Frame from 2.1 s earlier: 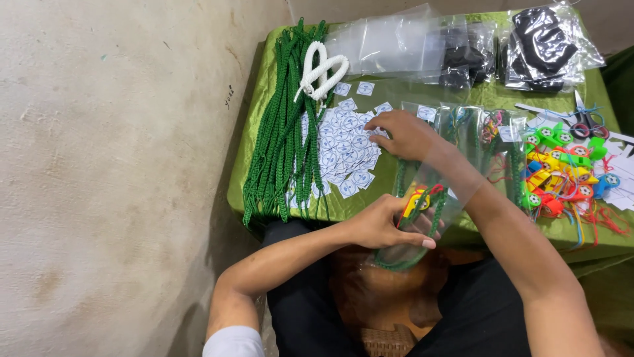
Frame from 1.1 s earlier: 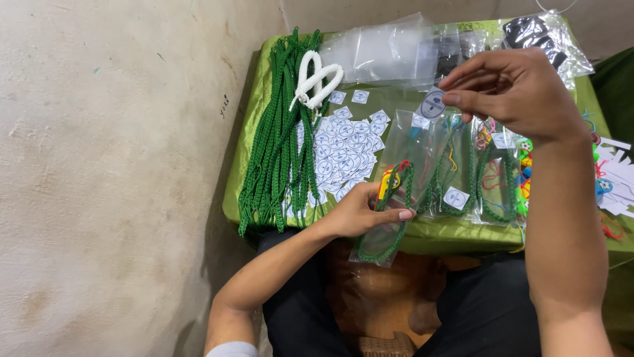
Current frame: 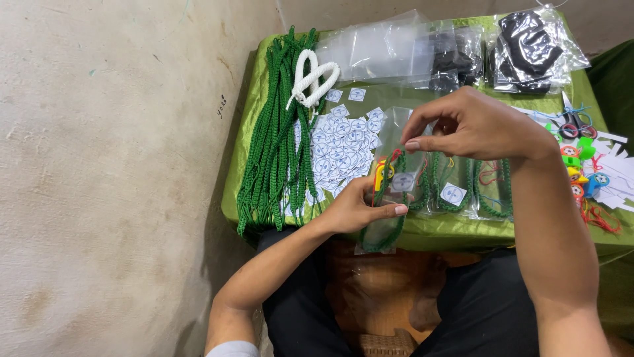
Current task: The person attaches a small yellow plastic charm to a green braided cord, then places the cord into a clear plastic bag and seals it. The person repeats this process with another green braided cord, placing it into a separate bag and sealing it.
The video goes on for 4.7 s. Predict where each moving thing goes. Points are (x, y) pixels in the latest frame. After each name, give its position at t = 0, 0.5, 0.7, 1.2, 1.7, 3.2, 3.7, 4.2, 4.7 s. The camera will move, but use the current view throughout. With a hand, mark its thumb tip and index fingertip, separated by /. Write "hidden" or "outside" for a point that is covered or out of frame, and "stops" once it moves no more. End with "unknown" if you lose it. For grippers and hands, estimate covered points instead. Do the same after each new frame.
clear bag with green cord and yellow whistle: (387, 193) (379, 184) (380, 185) (385, 188) (383, 192) (387, 202) (371, 202) (413, 156) (503, 110)
small white paper label: (402, 182) (386, 185) (387, 188) (375, 229) (377, 234) (381, 239) (364, 238) (395, 198) (491, 154)
left hand: (404, 208)/(408, 194) (394, 192)/(396, 174) (401, 193)/(397, 186) (386, 155)/(382, 135) (370, 140)/(368, 138) (368, 150)/(371, 151) (354, 144)/(356, 144) (376, 155)/(378, 146) (418, 160)/(408, 132)
right hand: (408, 152)/(400, 147) (415, 141)/(404, 102) (402, 144)/(400, 132) (410, 138)/(412, 130) (409, 142)/(422, 128) (413, 152)/(411, 147) (379, 163)/(386, 146) (421, 117)/(428, 111) (524, 59)/(522, 67)

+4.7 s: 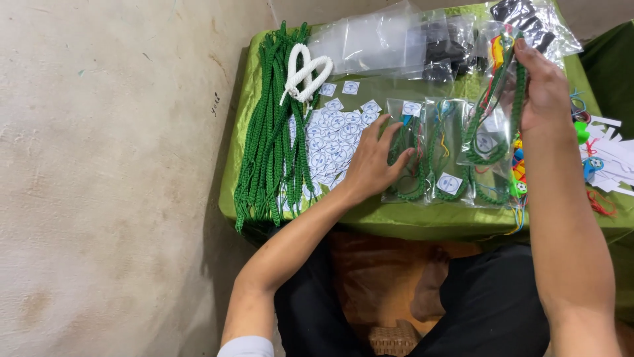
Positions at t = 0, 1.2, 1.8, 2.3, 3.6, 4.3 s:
clear bag with green cord and yellow whistle: (495, 97) (599, 89) (573, 89) (467, 124) (401, 146) (384, 158)
small white paper label: (484, 142) hidden hidden (462, 166) (397, 183) (382, 189)
clear bag with green cord and blue whistle: (408, 151) (422, 151) (431, 150) (426, 153) (408, 155) (408, 155)
clear bag with green cord and yellow string: (449, 152) (465, 149) (471, 145) hidden (445, 139) (445, 139)
left hand: (412, 151)/(401, 123) (448, 148)/(425, 110) (455, 145)/(433, 110) (438, 125)/(419, 99) (380, 136)/(367, 113) (393, 168)/(377, 123)
right hand: (514, 45)/(513, 53) outside/(625, 32) (623, 28)/(602, 35) (470, 74)/(479, 60) (393, 105)/(399, 84) (377, 122)/(388, 106)

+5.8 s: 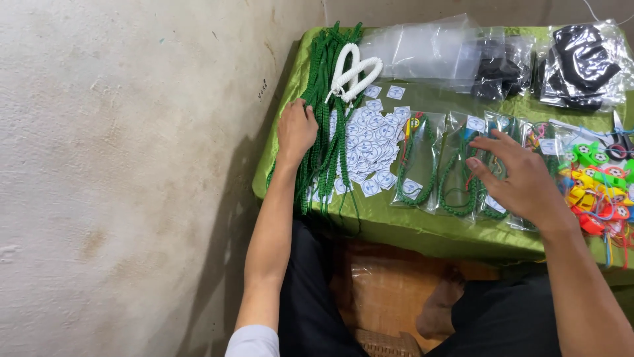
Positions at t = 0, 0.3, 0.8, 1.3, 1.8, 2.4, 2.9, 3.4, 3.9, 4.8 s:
green braided cord: hidden hidden (449, 215) (441, 216) (443, 199) (486, 194) (498, 192) (504, 203) (485, 194) (438, 196)
left hand: (309, 108)/(305, 105) (308, 104)/(304, 94) (430, 246)/(446, 212) (440, 261)/(459, 249) (412, 199)/(423, 162) (379, 175)/(397, 170) (367, 170)/(395, 170) (378, 181)/(382, 151) (384, 186)/(385, 171) (377, 197)/(372, 183)
right hand: (473, 163)/(471, 142) (456, 171)/(453, 153) (471, 153)/(426, 148) (445, 184)/(440, 142) (449, 209)/(436, 187) (489, 203)/(467, 184) (510, 202)/(492, 186) (516, 203)/(500, 192) (495, 199)/(480, 189) (441, 208)/(428, 196)

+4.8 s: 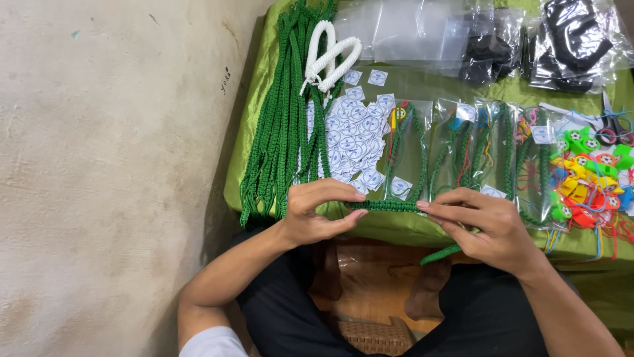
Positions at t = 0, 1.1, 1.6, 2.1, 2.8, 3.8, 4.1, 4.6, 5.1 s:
green braided cord: (436, 208) (452, 216) (451, 214) (436, 224) (421, 233) (430, 228) (430, 227) (432, 222) (440, 218)
left hand: (368, 213)/(361, 199) (369, 210)/(373, 203) (366, 209)/(371, 206) (375, 217)/(381, 217) (389, 235)/(391, 234) (382, 227)/(390, 229) (380, 226)/(389, 229) (371, 222)/(376, 220) (369, 220)/(371, 213)
right hand: (437, 217)/(423, 206) (460, 221)/(433, 221) (463, 221)/(433, 222) (433, 233)/(416, 227) (422, 244)/(402, 237) (440, 240)/(425, 235) (442, 238)/(427, 234) (448, 232)/(434, 225) (459, 232)/(446, 219)

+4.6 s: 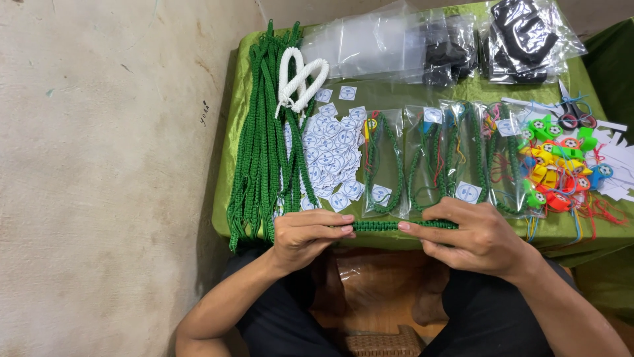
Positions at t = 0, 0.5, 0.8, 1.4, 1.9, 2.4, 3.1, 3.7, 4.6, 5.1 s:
green braided cord: (404, 226) (412, 221) (418, 221) (424, 223) (429, 222) (431, 223) (437, 220) (444, 217) (411, 237) (406, 233)
left hand: (347, 234)/(351, 231) (346, 232)/(346, 225) (346, 229)/(348, 223) (347, 228)/(352, 224) (342, 225)/(348, 222) (339, 225)/(346, 222) (335, 221)/(341, 220) (329, 216)/(329, 213) (385, 254)/(388, 226) (389, 244)/(392, 227)
right hand: (422, 234)/(407, 229) (434, 233)/(418, 222) (443, 232)/(427, 223) (450, 235)/(436, 223) (457, 235)/(447, 224) (460, 236)/(451, 223) (466, 229)/(456, 221) (473, 226)/(464, 222) (431, 251)/(417, 236) (436, 249)/(418, 236)

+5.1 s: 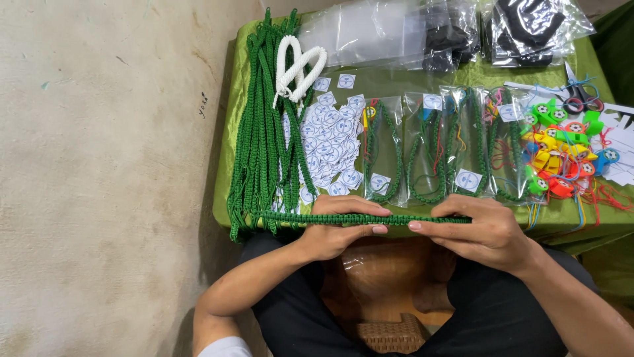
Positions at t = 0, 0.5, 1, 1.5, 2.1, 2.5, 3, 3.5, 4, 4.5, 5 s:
green braided cord: (401, 220) (407, 216) (409, 214) (403, 221) (403, 215) (402, 207) (401, 211) (402, 212) (401, 224) (394, 224) (395, 221)
left hand: (385, 231)/(387, 214) (379, 225)/(384, 208) (385, 222)/(388, 204) (387, 230)/(389, 209) (386, 226)/(392, 206) (377, 216)/(386, 201) (374, 220)/(374, 202) (375, 221)/(375, 203) (388, 235)/(392, 216) (388, 236)/(395, 215) (388, 233)/(397, 213)
right hand: (432, 235)/(414, 223) (441, 229)/(433, 214) (444, 226)/(436, 213) (438, 232)/(420, 222) (438, 228)/(422, 216) (454, 224)/(438, 213) (453, 226)/(438, 214) (451, 226)/(439, 213) (435, 236)/(417, 224) (425, 239)/(398, 226) (433, 237)/(406, 222)

